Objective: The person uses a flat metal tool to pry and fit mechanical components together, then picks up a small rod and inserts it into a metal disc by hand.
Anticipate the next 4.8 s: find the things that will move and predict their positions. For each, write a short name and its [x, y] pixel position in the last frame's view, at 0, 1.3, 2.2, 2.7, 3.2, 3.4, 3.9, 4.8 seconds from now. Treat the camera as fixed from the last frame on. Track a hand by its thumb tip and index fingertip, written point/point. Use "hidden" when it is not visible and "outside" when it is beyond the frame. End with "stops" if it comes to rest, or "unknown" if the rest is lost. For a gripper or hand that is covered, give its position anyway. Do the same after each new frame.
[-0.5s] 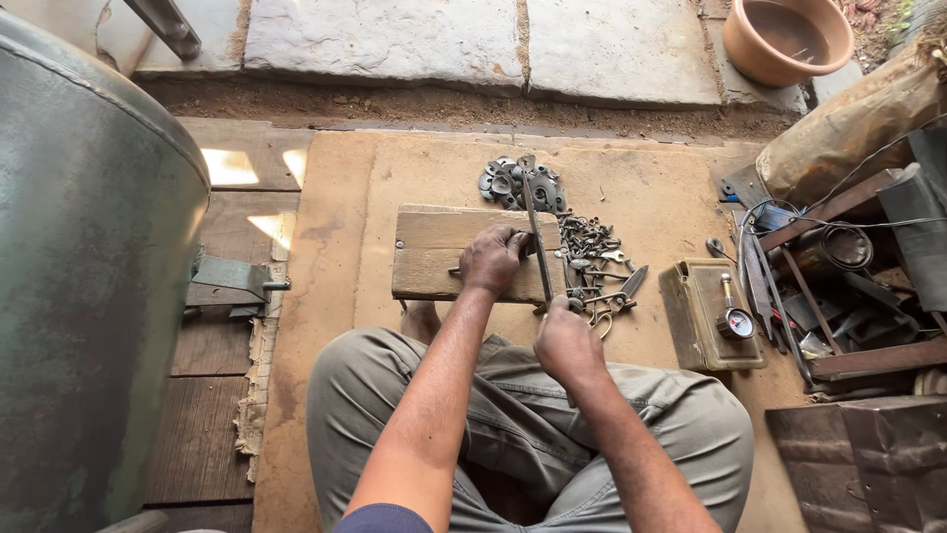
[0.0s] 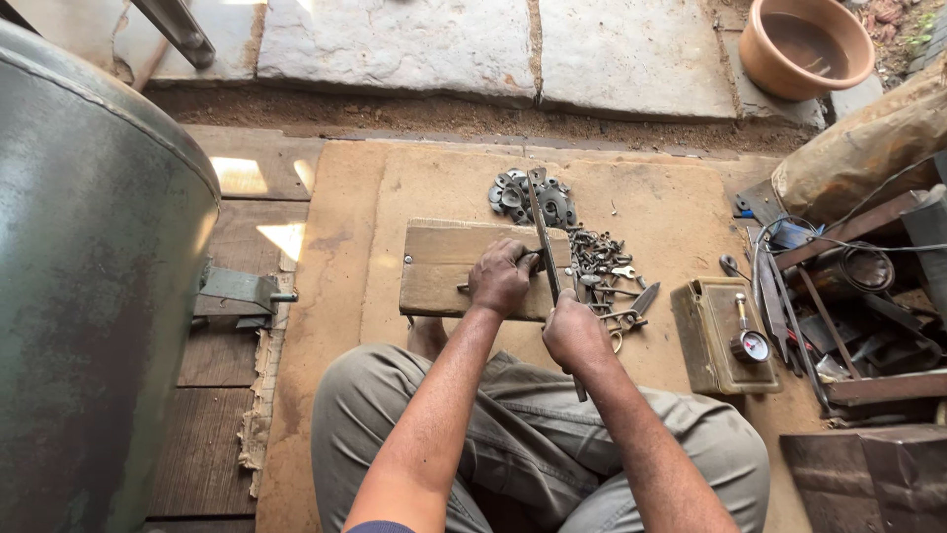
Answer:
long flat metal file: [553, 281] [551, 298] [544, 251] [550, 312] [549, 263] [546, 255] [549, 262] [554, 296]
right hand: [556, 308]/[566, 310] [569, 349]/[574, 348] [542, 277]/[552, 268] [546, 345]/[557, 353] [544, 287]/[552, 296] [545, 283]/[558, 285] [551, 290]/[561, 291] [560, 343]/[569, 348]

